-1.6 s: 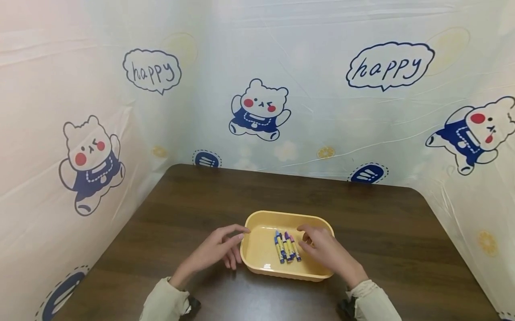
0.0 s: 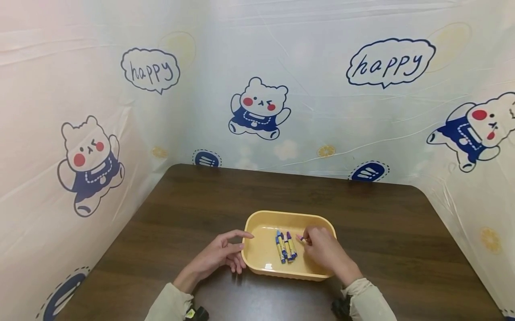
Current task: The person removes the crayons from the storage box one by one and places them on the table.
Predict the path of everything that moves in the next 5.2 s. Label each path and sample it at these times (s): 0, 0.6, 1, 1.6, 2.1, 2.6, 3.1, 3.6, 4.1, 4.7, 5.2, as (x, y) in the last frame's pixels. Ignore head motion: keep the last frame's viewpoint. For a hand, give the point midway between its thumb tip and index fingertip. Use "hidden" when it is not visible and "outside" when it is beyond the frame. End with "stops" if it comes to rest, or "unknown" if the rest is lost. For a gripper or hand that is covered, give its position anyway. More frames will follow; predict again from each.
pink crayon: (304, 241) (309, 241) (312, 242) (329, 239) (357, 243) (383, 253) (387, 264) (387, 265) (387, 269) stops
right hand: (297, 244) (304, 245) (307, 244) (323, 242) (351, 247) (377, 257) (380, 266) (378, 268) (375, 256) (339, 231) (300, 232)

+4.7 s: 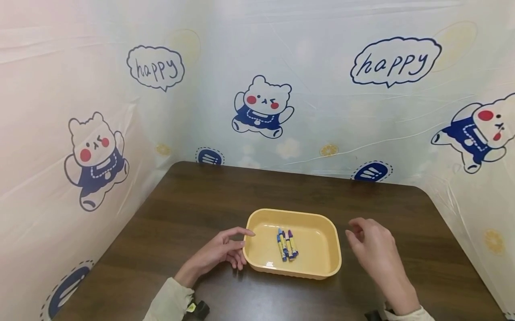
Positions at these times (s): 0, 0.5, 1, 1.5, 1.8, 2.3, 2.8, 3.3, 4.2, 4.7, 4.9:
dark purple crayon: (293, 243) (293, 243) (291, 240) (291, 239) (292, 240) (295, 237) (299, 234) (311, 235) (377, 250) (389, 259) (385, 262)
right hand: (341, 230) (301, 230) (286, 243) (286, 247) (287, 247) (290, 243) (293, 240) (306, 241) (371, 253) (383, 262) (380, 266)

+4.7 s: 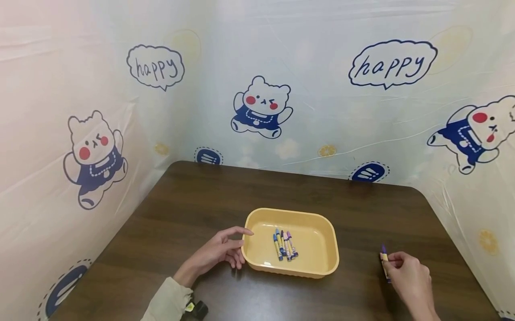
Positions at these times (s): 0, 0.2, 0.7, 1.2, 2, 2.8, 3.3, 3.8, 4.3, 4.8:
pink crayon: (385, 270) (385, 270) (385, 270) (377, 262) hidden (351, 264) stops
dark purple crayon: (385, 258) (382, 260) (379, 264) (375, 264) (346, 258) (346, 261) stops
light purple crayon: (292, 243) (292, 243) (292, 243) (292, 243) (292, 243) (292, 243) (289, 240) (288, 240) (292, 236) (296, 232)
right hand: (380, 261) (377, 265) (375, 265) (373, 262) (343, 261) (296, 232) (283, 246) (281, 245) (285, 241) (290, 236)

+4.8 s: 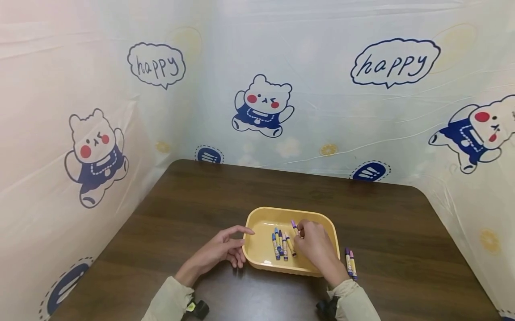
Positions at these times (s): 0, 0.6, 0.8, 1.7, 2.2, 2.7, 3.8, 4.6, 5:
light purple crayon: (297, 231) (313, 233) (323, 234) (362, 257) (357, 262) (356, 263) hidden hidden (354, 261)
right hand: (291, 235) (306, 235) (316, 236) (357, 261) (351, 265) (347, 271) (340, 243) (302, 229) (286, 232)

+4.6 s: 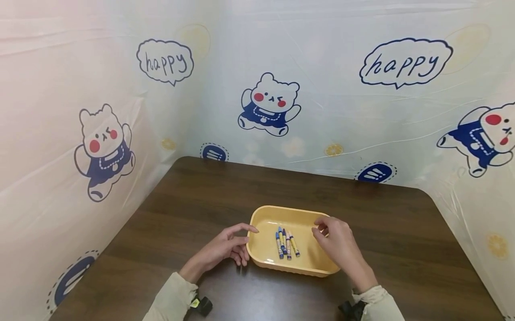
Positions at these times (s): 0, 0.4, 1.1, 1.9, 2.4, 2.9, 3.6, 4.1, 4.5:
pale cream crayon: (295, 245) (295, 245) (293, 242) (294, 240) (298, 238) (307, 234) (332, 240) (362, 243) (366, 253)
right hand: (307, 228) (291, 232) (288, 245) (288, 245) (292, 241) (302, 236) (327, 243) (356, 248) (360, 256)

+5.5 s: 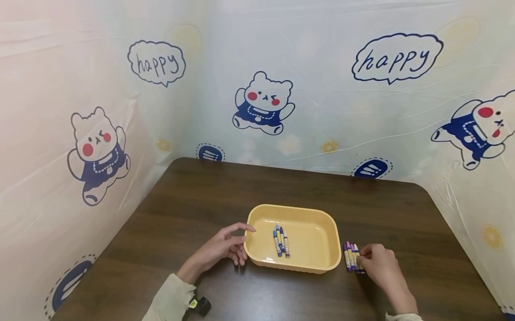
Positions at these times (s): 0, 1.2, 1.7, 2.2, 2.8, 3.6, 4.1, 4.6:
light blue crayon: (280, 238) (280, 238) (280, 238) (280, 238) (278, 236) (293, 237) (290, 235) (292, 227)
right hand: (353, 258) (337, 240) (304, 235) (286, 236) (274, 246) (289, 248) (287, 241) (286, 231)

